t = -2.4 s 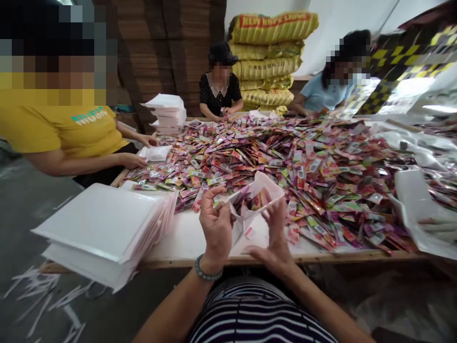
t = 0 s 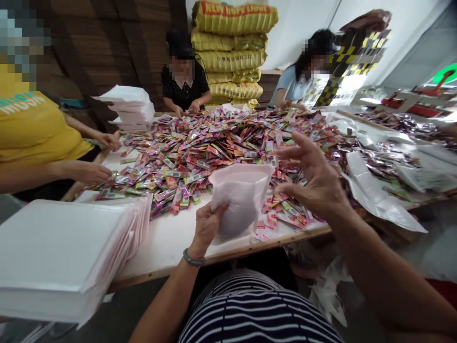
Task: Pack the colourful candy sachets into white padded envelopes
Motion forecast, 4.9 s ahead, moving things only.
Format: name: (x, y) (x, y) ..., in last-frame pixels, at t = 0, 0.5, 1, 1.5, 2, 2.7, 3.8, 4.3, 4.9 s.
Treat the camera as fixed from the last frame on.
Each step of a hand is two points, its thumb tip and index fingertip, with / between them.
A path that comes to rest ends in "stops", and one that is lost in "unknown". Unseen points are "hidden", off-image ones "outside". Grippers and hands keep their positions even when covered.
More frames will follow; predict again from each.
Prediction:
white padded envelope: (239, 201) (245, 241) (256, 244) (256, 240) (250, 246) (250, 252) (243, 246) (333, 145) hidden
left hand: (229, 202)/(229, 208) (230, 212)/(227, 209) (244, 204)/(241, 198) (241, 205)/(237, 202) (235, 215)/(229, 211) (218, 230)/(226, 224) (238, 214)/(231, 223) unknown
right hand: (268, 186)/(281, 140) (251, 209)/(248, 212) (240, 202)/(233, 201) (311, 216)/(311, 220) (251, 213)/(252, 212) (264, 224)/(256, 225) (242, 205)/(238, 196) (359, 134)/(351, 146) (259, 199)/(254, 200)

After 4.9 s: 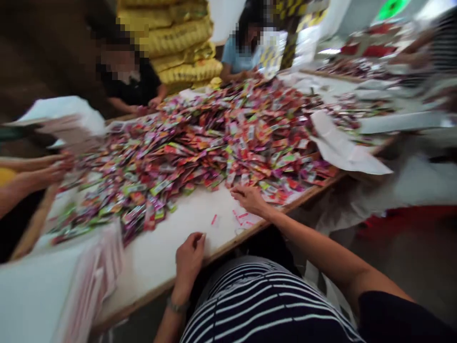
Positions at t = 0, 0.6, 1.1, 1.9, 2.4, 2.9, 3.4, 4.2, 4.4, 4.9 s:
bunch of colourful candy sachets: hidden hidden (191, 235) (202, 242) (202, 252) (205, 250) (205, 249) (198, 251) (199, 248) (202, 248)
left hand: (203, 238)/(203, 239) (181, 223)/(181, 213) (179, 242)/(179, 223) (190, 246)/(189, 243) (190, 246)/(194, 244) (202, 259)/(200, 258) (202, 259)/(198, 254) (179, 245)/(185, 243) (180, 241)/(184, 233) (191, 242)/(196, 230)
right hand: (230, 193)/(227, 195) (204, 201)/(205, 202) (201, 224)/(193, 222) (216, 248)/(209, 245) (203, 244)/(195, 244) (192, 221)/(188, 224) (186, 213)/(177, 216) (186, 215)/(186, 217) (187, 228)/(187, 228) (196, 204)/(193, 206)

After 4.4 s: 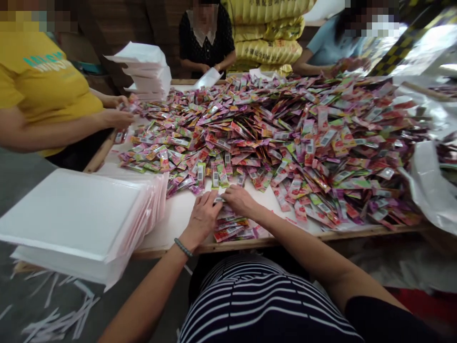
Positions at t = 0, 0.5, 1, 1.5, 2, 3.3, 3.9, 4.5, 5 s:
white padded envelope: (70, 212) (70, 212) (70, 212) (70, 212) (70, 212) (206, 184) (223, 207) (213, 180) (238, 232)
bunch of colourful candy sachets: (231, 225) (235, 226) (236, 221) (232, 224) (227, 218) (253, 196) (242, 197) (207, 181) hidden
left hand: (217, 210)/(222, 206) (226, 216)/(233, 208) (232, 233)/(229, 211) (227, 224)/(230, 200) (183, 215)/(185, 202) (237, 209)/(237, 212) (237, 198)/(235, 202) (201, 181)/(193, 179) (243, 215)/(243, 214)
right hand: (224, 202)/(223, 202) (241, 184)/(236, 185) (228, 176)/(226, 169) (236, 234)/(225, 209) (236, 224)/(222, 214) (249, 211)/(239, 200) (244, 210)/(234, 211) (271, 171)/(268, 171) (265, 204)/(254, 201)

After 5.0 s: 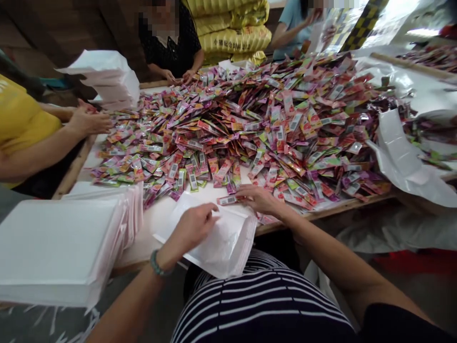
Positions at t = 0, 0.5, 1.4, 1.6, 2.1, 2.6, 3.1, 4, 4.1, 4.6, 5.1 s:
bunch of colourful candy sachets: (228, 200) (235, 197) (224, 181) (221, 185) (237, 197) (230, 196) (238, 198) (238, 198) (238, 198) (238, 195) (245, 197)
left hand: (217, 215)/(218, 214) (224, 192)/(233, 194) (225, 165)/(225, 162) (220, 180)/(220, 175) (222, 195)/(228, 195) (220, 201)/(221, 193) (215, 176)/(214, 179) (247, 167)/(242, 171) (249, 167)/(244, 172) (245, 176)/(241, 173) (241, 200)/(244, 194)
right hand: (243, 199)/(233, 198) (250, 183)/(248, 182) (260, 173)/(258, 174) (258, 185)/(255, 183) (242, 187)/(236, 183) (233, 207)/(224, 191) (235, 180)/(233, 182) (244, 158)/(237, 169) (241, 157)/(229, 167) (263, 176)/(256, 173) (253, 181)/(254, 176)

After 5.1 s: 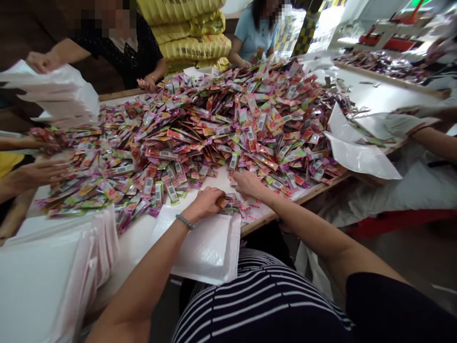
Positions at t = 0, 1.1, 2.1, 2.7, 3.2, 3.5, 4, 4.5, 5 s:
white padded envelope: (200, 244) (175, 252) (172, 243) (182, 233) (156, 196) (166, 190) (186, 207) (200, 205) (213, 238)
bunch of colourful candy sachets: (228, 203) (221, 215) (228, 194) (203, 198) (154, 205) (171, 203) (184, 209) (195, 214) hidden
left hand: (225, 207)/(227, 200) (184, 287)/(196, 275) (181, 267)/(185, 244) (213, 255)/(211, 218) (165, 227)/(157, 189) (185, 224)/(143, 196) (189, 234)/(174, 202) (199, 231)/(188, 203) (189, 208)/(189, 201)
right hand: (234, 185)/(234, 180) (224, 197)/(221, 200) (230, 203)/(222, 190) (214, 232)/(209, 231) (207, 224)/(167, 195) (185, 218)/(180, 192) (198, 219)/(192, 203) (209, 208)/(210, 205) (220, 189)/(224, 196)

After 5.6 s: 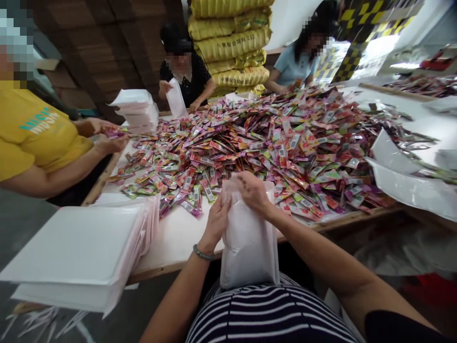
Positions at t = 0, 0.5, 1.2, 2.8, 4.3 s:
white padded envelope: (248, 236) (246, 231) (249, 241) (438, 51) hidden
left hand: (231, 199)/(230, 189) (232, 203)/(229, 197) (219, 218)/(226, 214) unknown

